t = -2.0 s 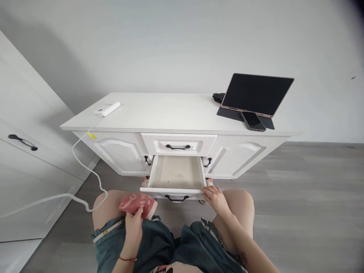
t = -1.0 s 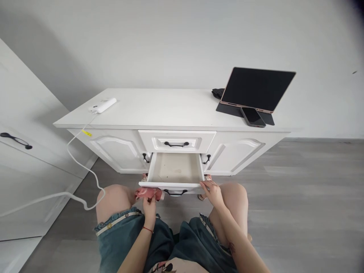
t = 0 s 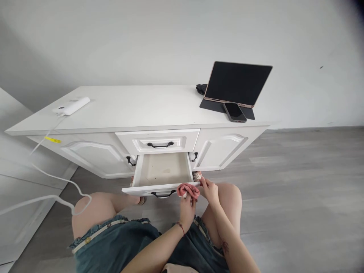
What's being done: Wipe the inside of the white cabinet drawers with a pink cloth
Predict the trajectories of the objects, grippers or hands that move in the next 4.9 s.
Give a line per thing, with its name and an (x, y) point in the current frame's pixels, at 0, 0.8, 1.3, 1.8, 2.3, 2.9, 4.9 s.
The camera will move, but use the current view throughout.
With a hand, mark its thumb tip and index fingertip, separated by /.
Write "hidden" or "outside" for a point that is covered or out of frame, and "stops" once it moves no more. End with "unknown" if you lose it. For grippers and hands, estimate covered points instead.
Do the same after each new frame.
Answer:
pink patterned cloth: (188, 191) (160, 195) (144, 197) (133, 197) (162, 192) (150, 193) (132, 195)
white drawer with black handle: (163, 189) (162, 188) (162, 188) (161, 188) (160, 185) (161, 185) (158, 159)
right hand: (202, 177)/(198, 183) (201, 177)/(197, 182) (200, 177)/(197, 183) (200, 176)/(197, 183) (199, 176)/(197, 184) (199, 175)/(197, 183) (163, 161)/(163, 161)

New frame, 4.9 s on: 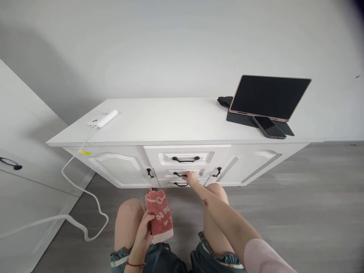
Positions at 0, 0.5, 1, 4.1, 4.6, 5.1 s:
pink patterned cloth: (159, 215) (168, 213) (171, 211) (176, 159) (182, 167) (190, 176)
white drawer with black handle: (186, 156) (186, 156) (186, 156) (192, 204) stops
left hand: (157, 215)/(156, 209) (165, 213)/(164, 207) (169, 210)/(168, 206) (177, 165)/(179, 157) unknown
right hand: (184, 175)/(184, 174) (192, 228)/(186, 219) (203, 179)/(198, 172) (197, 223)/(191, 215) stops

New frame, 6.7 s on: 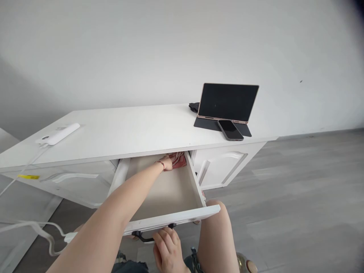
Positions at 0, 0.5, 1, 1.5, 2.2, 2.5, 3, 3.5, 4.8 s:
pink patterned cloth: hidden hidden (157, 203) (95, 191) (92, 234) (114, 208) (164, 192) (192, 196) (109, 213)
white drawer with black handle: (156, 221) (157, 222) (157, 218) (154, 224) (146, 218) (148, 204) (146, 199) stops
right hand: (159, 243)/(151, 233) (160, 244)/(152, 235) (161, 243)/(152, 237) (160, 255)/(153, 245) (191, 212)/(188, 199) (190, 197)/(187, 187) (204, 183)/(194, 173) (207, 179)/(193, 176) (203, 181)/(194, 179)

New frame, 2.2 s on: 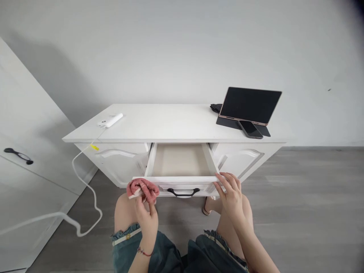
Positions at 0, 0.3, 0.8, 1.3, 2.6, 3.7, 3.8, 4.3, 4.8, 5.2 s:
pink patterned cloth: (143, 189) (157, 174) (194, 168) (214, 178) (148, 182) (198, 171) (204, 172) (212, 173) (159, 170) (143, 170)
white drawer with black handle: (181, 184) (182, 175) (181, 171) stops
left hand: (151, 199)/(143, 190) (165, 185)/(156, 175) (190, 182)/(193, 166) (210, 186)/(218, 176) (140, 189)/(151, 179) (191, 181)/(198, 170) (196, 181)/(204, 170) (203, 181)/(210, 170) (157, 179)/(154, 167) (146, 179)/(136, 167)
right hand: (217, 183)/(215, 175) (216, 172)/(213, 167) (229, 163)/(219, 157) (232, 160)/(218, 159) (228, 161)/(218, 162) stops

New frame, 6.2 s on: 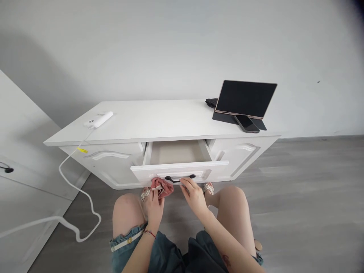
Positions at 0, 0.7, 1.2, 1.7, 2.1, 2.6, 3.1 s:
pink patterned cloth: (161, 187) (168, 193) (167, 194) (170, 197) (170, 200) (171, 201) (166, 206)
white drawer with black handle: (180, 171) (178, 166) (177, 153) stops
left hand: (160, 195)/(157, 186) (170, 200)/(169, 189) (164, 199)/(162, 194) (170, 196)/(170, 192) (170, 198)/(168, 193) (170, 196)/(170, 194) (166, 203)/(164, 201)
right hand: (183, 186)/(177, 181) (180, 176)/(178, 176) (178, 159)/(177, 159) (178, 155)/(177, 155) (187, 176)/(182, 172) (183, 174)/(179, 169) (180, 178)/(176, 172)

